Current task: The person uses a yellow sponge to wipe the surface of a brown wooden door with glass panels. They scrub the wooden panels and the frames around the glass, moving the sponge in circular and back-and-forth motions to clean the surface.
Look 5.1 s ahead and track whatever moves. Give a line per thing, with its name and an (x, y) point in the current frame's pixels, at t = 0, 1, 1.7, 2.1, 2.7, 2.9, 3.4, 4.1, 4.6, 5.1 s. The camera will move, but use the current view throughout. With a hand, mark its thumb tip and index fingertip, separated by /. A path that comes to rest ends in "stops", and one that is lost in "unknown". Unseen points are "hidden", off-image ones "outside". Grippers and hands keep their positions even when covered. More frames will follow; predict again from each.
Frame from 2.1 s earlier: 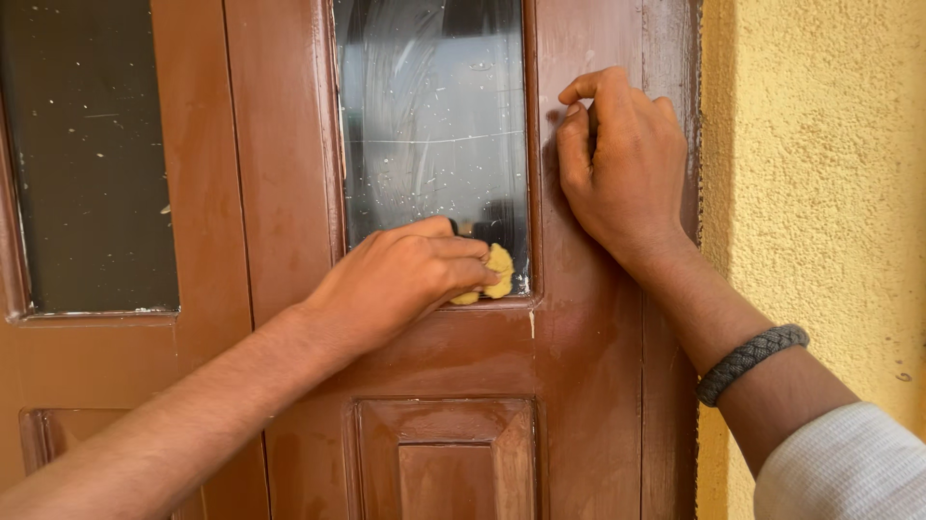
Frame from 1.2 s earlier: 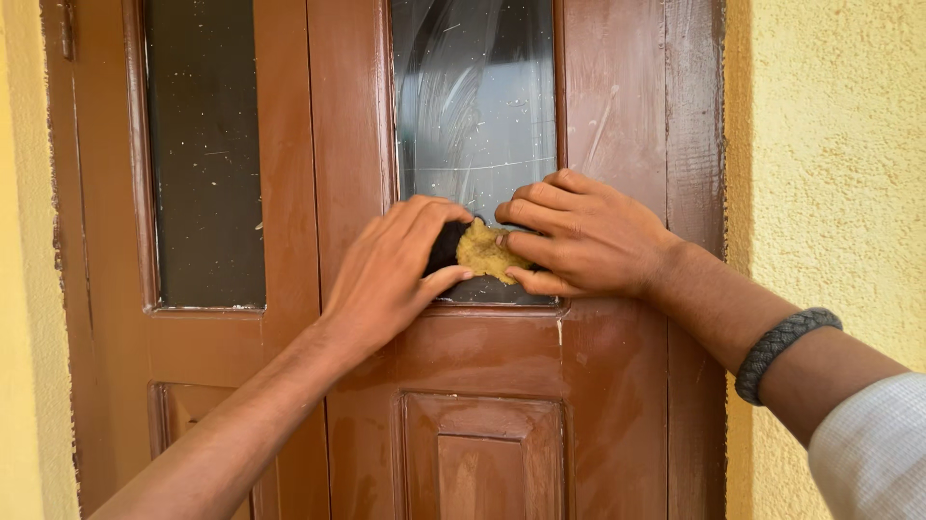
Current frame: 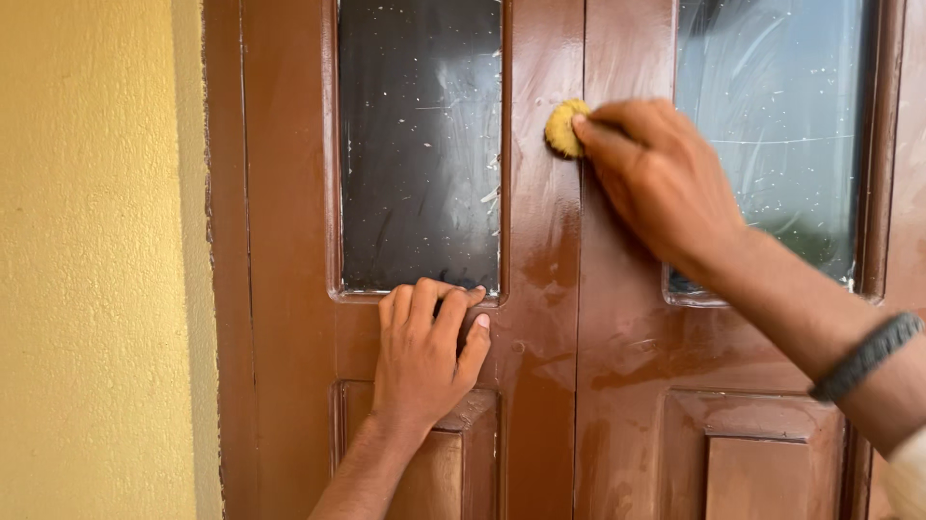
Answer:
yellow sponge: (567, 127) (413, 258) (362, 139) (345, 247) (412, 274) (489, 282) (463, 103) (598, 319) (743, 332) (792, 407)
left hand: (479, 319)/(469, 298) (398, 312)/(398, 297) (379, 325)/(362, 303) (378, 322)/(360, 299) (381, 325)/(365, 306) (380, 324)/(364, 307) (381, 320)/(363, 302) (450, 292)/(422, 285) (532, 253)/(487, 227) (523, 254)/(481, 228)
right hand: (590, 174)/(571, 154) (465, 260)/(428, 250) (386, 151)/(377, 147) (359, 245)/(354, 239) (458, 267)/(452, 267) (519, 283)/(494, 286) (483, 144)/(475, 132) (659, 331)/(609, 318) (779, 372)/(754, 341) (829, 448)/(802, 404)

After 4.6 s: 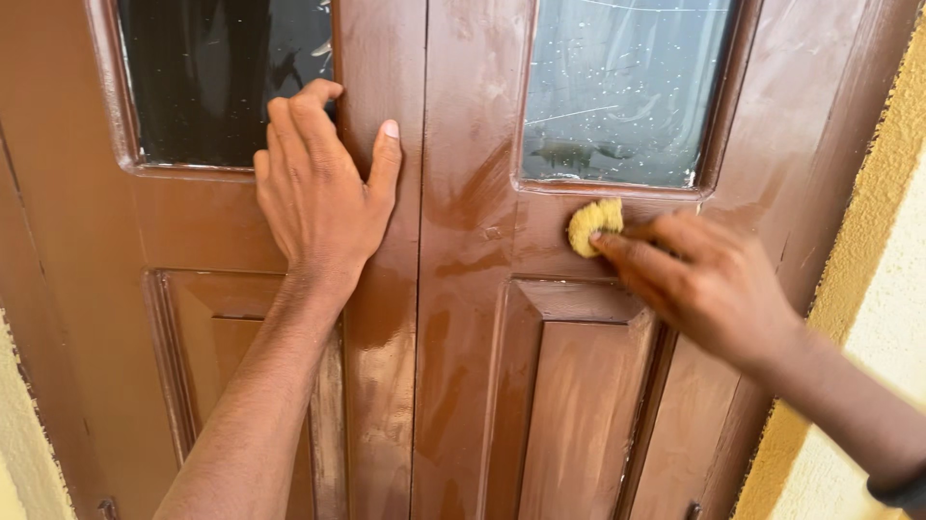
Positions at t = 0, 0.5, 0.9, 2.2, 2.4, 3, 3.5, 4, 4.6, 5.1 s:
yellow sponge: (595, 227) (630, 300) (644, 314) (609, 400) (611, 389) (683, 225) (672, 248) (721, 181) (706, 163) (695, 211)
left hand: (390, 130)/(332, 93) (381, 132)/(327, 94) (370, 142)/(326, 104) unknown
right hand: (620, 266)/(602, 236) (652, 335)/(637, 297) (645, 343)/(647, 328) (612, 440)/(612, 416) (625, 415)/(619, 405) (677, 254)/(682, 228) (668, 267)/(696, 236) (709, 206)/(716, 180) (716, 184)/(724, 152) (694, 238)/(700, 212)

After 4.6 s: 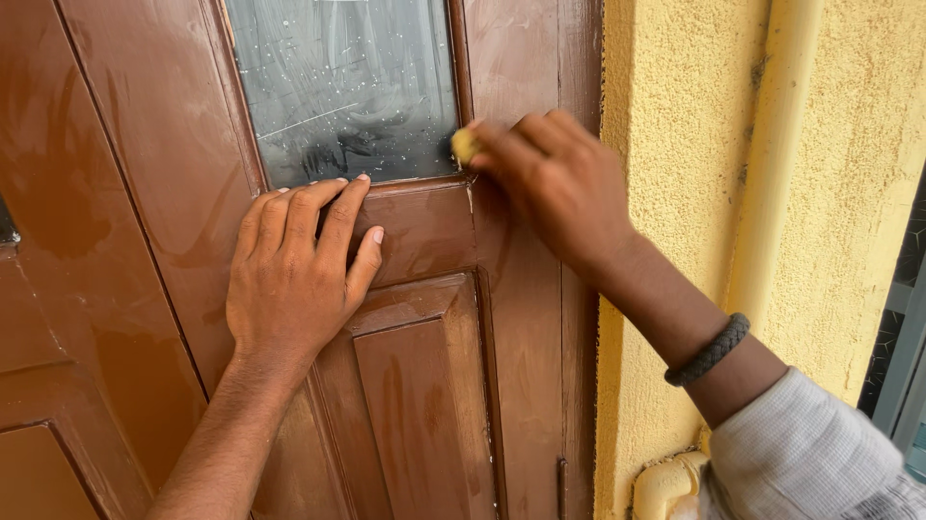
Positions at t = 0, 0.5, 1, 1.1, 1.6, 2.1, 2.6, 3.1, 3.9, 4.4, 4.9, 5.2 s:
yellow sponge: (466, 144) (466, 194) (516, 201) (521, 200) (506, 287) (532, 262) (484, 356) (532, 280) (387, 438) (391, 349) (327, 369) (311, 362)
left hand: (376, 229)/(357, 178) (378, 227)/(356, 178) (378, 232)/(355, 181) (378, 228)/(356, 179) (378, 228)/(358, 178) (379, 231)/(357, 180) (480, 247)/(429, 164) (491, 239)/(449, 166) (489, 236)/(449, 160) (445, 247)/(441, 165) (362, 274)/(330, 187) (361, 271)/(326, 187)
right hand: (482, 164)/(478, 132) (473, 220)/(469, 195) (527, 218)/(524, 197) (526, 227)/(522, 205) (544, 288)/(516, 267) (551, 290)/(535, 264) (517, 355)/(481, 341) (540, 306)/(522, 280) (419, 448)/(390, 434) (412, 367)/(396, 352) (356, 387)/(331, 360) (323, 389)/(311, 365)

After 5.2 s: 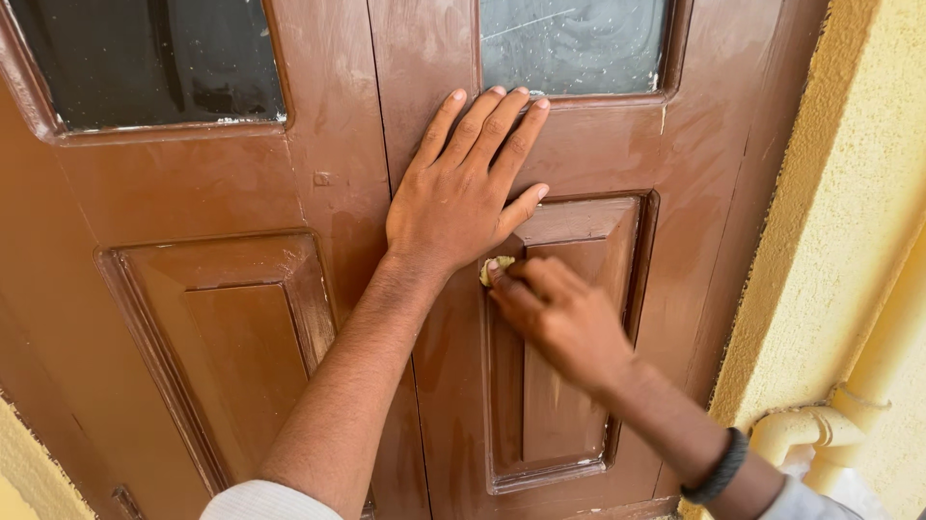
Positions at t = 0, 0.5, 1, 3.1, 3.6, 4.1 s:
yellow sponge: (496, 270) (547, 255) (520, 264) (501, 481) (537, 494) (618, 243)
right hand: (505, 295)/(498, 273) (558, 281)/(546, 251) (541, 294)/(517, 273) (500, 505)/(494, 494) (537, 519)/(538, 505) (624, 265)/(630, 251)

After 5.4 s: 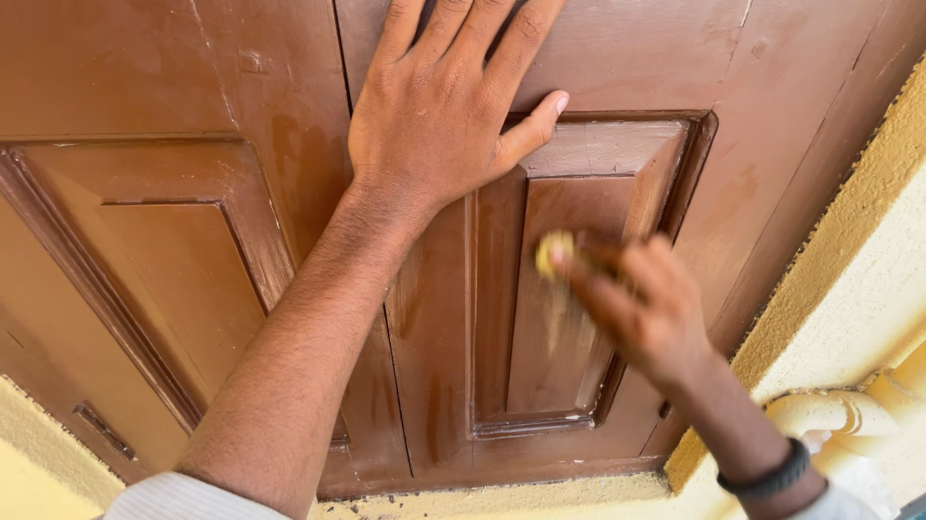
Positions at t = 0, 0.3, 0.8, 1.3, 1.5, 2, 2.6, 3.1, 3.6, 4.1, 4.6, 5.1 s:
yellow sponge: (554, 254) (501, 375) (562, 205) (587, 115) (582, 149) (641, 38) (565, 10) (610, 41) (729, 86) outside outside outside
left hand: (552, 96)/outside (559, 92)/outside (554, 96)/outside (506, 45)/outside (510, 51)/outside (501, 46)/outside (501, 42)/outside (498, 44)/outside (499, 47)/outside (527, 59)/outside (549, 79)/outside (548, 84)/outside
right hand: (577, 277)/(560, 257) (529, 404)/(496, 380) (581, 250)/(570, 222) (598, 166)/(593, 124) (620, 188)/(594, 141) (647, 90)/(635, 27) (575, 81)/(572, 28) (623, 108)/(619, 67) (754, 112)/(747, 91) outside outside outside

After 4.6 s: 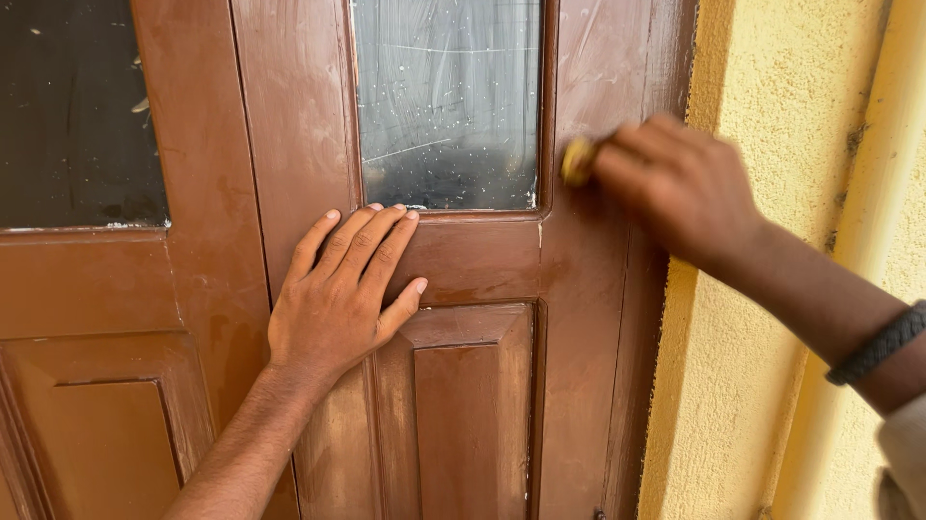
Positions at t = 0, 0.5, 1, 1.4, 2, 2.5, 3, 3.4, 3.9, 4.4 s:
yellow sponge: (577, 160) (549, 136) (448, 162) (379, 68) (381, 0) (368, 58) (472, 37) (451, 193) outside (485, 152)
left hand: (422, 280)/(408, 213) (421, 282)/(405, 214) (420, 283)/(403, 212) (417, 291)/(402, 228) (416, 294)/(402, 241) (415, 292)/(398, 239) (412, 292)/(397, 240) (419, 293)/(398, 243) (413, 289)/(393, 243) (411, 281)/(392, 217)
right hand: (609, 164)/(584, 162) (575, 152)/(553, 145) (484, 189)/(465, 181) (404, 94)/(394, 90) (411, 10)/(408, 9) (401, 81)/(392, 73) (486, 36)/(497, 50) (485, 195)/(464, 190) outside (508, 148)/(510, 155)

